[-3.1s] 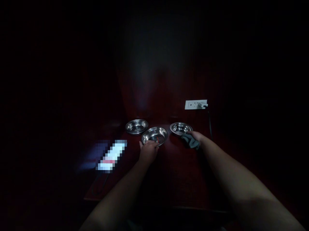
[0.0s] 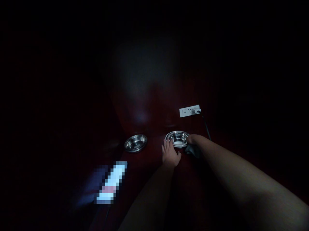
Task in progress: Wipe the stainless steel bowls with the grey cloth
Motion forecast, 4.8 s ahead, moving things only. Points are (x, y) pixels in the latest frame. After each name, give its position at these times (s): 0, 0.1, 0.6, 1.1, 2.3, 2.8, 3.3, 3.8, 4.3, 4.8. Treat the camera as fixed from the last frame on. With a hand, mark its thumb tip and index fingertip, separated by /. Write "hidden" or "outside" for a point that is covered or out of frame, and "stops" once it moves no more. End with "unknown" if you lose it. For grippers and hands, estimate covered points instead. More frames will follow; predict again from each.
stainless steel bowl: (136, 142) (136, 142) (136, 142) (136, 142) hidden (158, 149) (167, 163) (168, 164) (169, 165) (174, 168)
grey cloth: hidden hidden hidden (198, 146) (182, 168) (185, 163) (191, 155) (178, 160) (180, 162) (177, 154)

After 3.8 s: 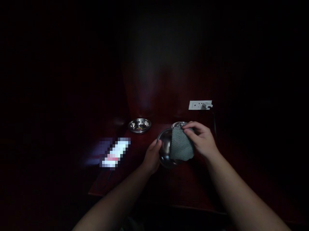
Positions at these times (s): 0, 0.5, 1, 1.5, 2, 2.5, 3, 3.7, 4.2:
stainless steel bowl: (170, 148) (171, 148) (174, 153) (174, 153) (175, 154) (175, 154) (174, 153) (173, 149) (180, 153)
grey cloth: (181, 145) (182, 148) (180, 140) (178, 142) (176, 147) (175, 153) (172, 152) (167, 151) (171, 150)
left hand: (161, 140)/(166, 138) (170, 147)/(173, 147) (170, 169)/(175, 167) (172, 176)/(175, 160) (173, 144)/(174, 143) (177, 145)/(179, 143) (173, 145)/(166, 135) (165, 149)/(167, 147) (169, 142)/(174, 142)
right hand: (185, 131)/(183, 130) (184, 130)/(183, 130) (186, 128)/(187, 127) (181, 132)/(180, 131) (179, 131)/(179, 131) (177, 136)/(175, 134) (170, 149)/(168, 145) (171, 159)/(166, 157) (170, 153)/(165, 145)

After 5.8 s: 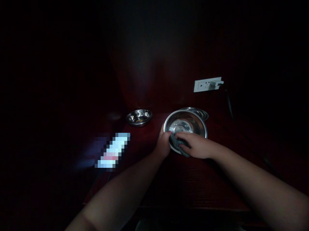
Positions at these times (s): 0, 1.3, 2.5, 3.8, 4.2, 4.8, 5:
stainless steel bowl: hidden (185, 130) (178, 124) (182, 126) (182, 127) (184, 127) (187, 128)
grey cloth: (178, 144) (180, 131) (178, 137) (182, 130) (199, 115) (180, 137) (181, 135)
right hand: (182, 146)/(177, 144) (178, 137)/(175, 124) (180, 143)/(177, 142) (184, 131)/(184, 131) (204, 115)/(205, 115) (181, 144)/(179, 143) (180, 141)/(179, 141)

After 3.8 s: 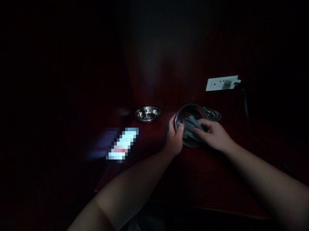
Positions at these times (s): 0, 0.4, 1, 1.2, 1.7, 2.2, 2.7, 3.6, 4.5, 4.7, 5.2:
stainless steel bowl: (192, 124) (192, 126) (194, 126) (197, 127) (200, 130) (192, 127) (198, 129) (193, 127) (189, 124) (189, 124) (182, 122)
grey cloth: (192, 128) (211, 114) (189, 135) (190, 133) (194, 121) (188, 137) (190, 134) (188, 138) (188, 141) (190, 141) (187, 141)
left hand: (181, 124)/(177, 115) (181, 124)/(176, 116) (181, 125)/(179, 117) (183, 125)/(182, 117) (191, 132)/(188, 117) (183, 130)/(179, 116) (181, 124)/(184, 119) (182, 132)/(180, 118) (180, 127)/(174, 117) (184, 129)/(172, 117) (179, 132)/(168, 119)
right hand: (194, 130)/(193, 130) (216, 115)/(218, 114) (190, 142)/(188, 141) (189, 140)/(188, 139) (200, 127)/(193, 124) (196, 141)/(192, 142) (190, 139)/(183, 135) (195, 141)/(191, 143) (189, 147)/(193, 147) (188, 151)/(193, 147) (184, 154)/(180, 138)

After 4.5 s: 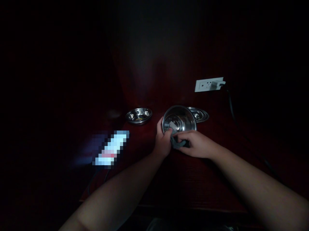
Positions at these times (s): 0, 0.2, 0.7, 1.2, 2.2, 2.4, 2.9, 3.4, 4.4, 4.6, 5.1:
stainless steel bowl: (179, 124) (179, 125) (172, 123) (171, 123) (171, 120) (173, 121) (173, 120) (173, 123) (170, 118) (171, 117) (178, 119)
grey cloth: (178, 142) (180, 142) (177, 142) (178, 141) (176, 136) (176, 140) (175, 139) (178, 137) (178, 130) (177, 128) (184, 124)
left hand: (170, 129)/(164, 118) (174, 130)/(163, 118) (169, 133)/(158, 120) (167, 131)/(157, 119) (165, 127)/(158, 119) (167, 127)/(161, 120) (166, 127)/(162, 121) (166, 127)/(161, 122) (172, 131)/(156, 117) (174, 132)/(157, 115) (186, 138)/(170, 122)
right hand: (179, 148)/(182, 148) (178, 152)/(183, 147) (175, 155)/(170, 139) (176, 140)/(167, 138) (181, 144)/(169, 134) (181, 142)/(170, 137) (182, 143)/(171, 139) (174, 152)/(171, 142) (182, 128)/(183, 129) (179, 129)/(184, 133) (179, 130)/(194, 123)

